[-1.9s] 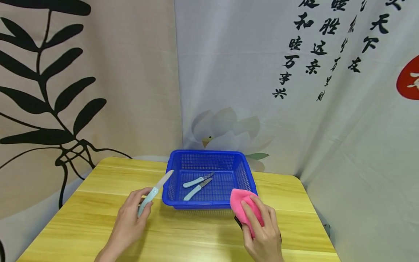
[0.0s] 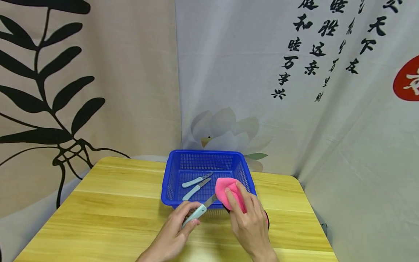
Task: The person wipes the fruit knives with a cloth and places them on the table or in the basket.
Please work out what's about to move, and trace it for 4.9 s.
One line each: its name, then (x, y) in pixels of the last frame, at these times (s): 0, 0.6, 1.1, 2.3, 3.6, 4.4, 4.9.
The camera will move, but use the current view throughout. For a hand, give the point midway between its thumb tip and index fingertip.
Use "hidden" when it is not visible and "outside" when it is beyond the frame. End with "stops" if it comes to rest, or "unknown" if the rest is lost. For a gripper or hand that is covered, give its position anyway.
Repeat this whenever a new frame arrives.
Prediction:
pink cloth with black trim: (233, 196) (216, 209) (224, 204) (221, 208) (233, 201) (223, 208) (228, 205)
right hand: (227, 197) (210, 214) (217, 205) (215, 212) (226, 202) (217, 211) (221, 207)

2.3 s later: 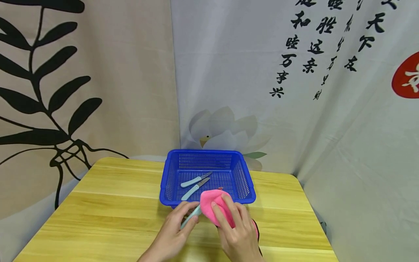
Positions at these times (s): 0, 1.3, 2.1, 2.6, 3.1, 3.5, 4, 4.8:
fruit knife with light blue handle: (198, 210) (203, 212) (199, 213) (204, 212) (203, 214) (201, 214) (194, 219) (202, 215)
pink cloth with black trim: (219, 208) (231, 201) (221, 208) (226, 205) (235, 200) (241, 195) (215, 211) (226, 204)
right hand: (213, 212) (225, 202) (215, 212) (219, 207) (229, 201) (234, 197) (210, 216) (219, 206)

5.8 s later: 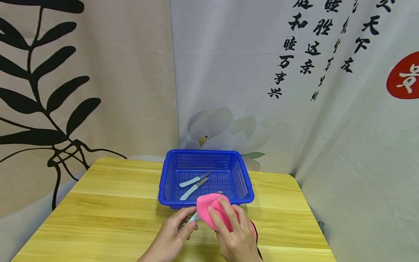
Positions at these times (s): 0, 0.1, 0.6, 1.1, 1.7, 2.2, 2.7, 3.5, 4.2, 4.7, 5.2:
fruit knife with light blue handle: (196, 217) (193, 220) (200, 216) (200, 216) (188, 205) (195, 204) (199, 208) (200, 206) (202, 210) (203, 211) (200, 209)
pink cloth with black trim: (216, 212) (213, 213) (220, 208) (231, 200) (244, 201) (223, 207) (222, 206) (228, 204) (226, 205) (236, 199) (233, 203)
left hand: (195, 215) (196, 217) (196, 216) (194, 219) (182, 208) (190, 207) (192, 213) (189, 214) (195, 216) (195, 218) (192, 215)
right hand: (211, 216) (209, 218) (214, 210) (225, 202) (235, 202) (217, 211) (217, 208) (222, 208) (220, 207) (230, 200) (227, 206)

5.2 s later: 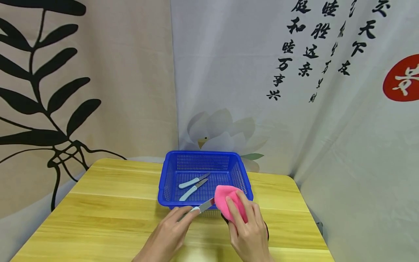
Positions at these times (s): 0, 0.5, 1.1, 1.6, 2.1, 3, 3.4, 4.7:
pink cloth with black trim: (232, 204) (220, 212) (233, 203) (228, 206) (223, 210) (234, 202) (220, 212) (239, 200)
right hand: (227, 207) (215, 214) (226, 204) (222, 209) (217, 212) (229, 204) (214, 216) (233, 202)

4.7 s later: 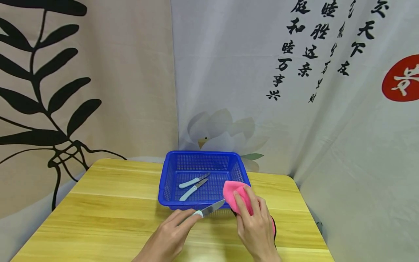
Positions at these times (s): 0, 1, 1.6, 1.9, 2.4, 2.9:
fruit knife with light blue handle: (201, 213) (209, 184) (213, 178) (209, 195) stops
pink cloth with black trim: (240, 199) (257, 219) (262, 226) (261, 226) (261, 229) (282, 223)
left hand: (193, 220) (201, 187) (207, 179) (207, 178) (196, 190) (168, 207)
right hand: (234, 202) (250, 220) (255, 228) (253, 228) (258, 230) (278, 225)

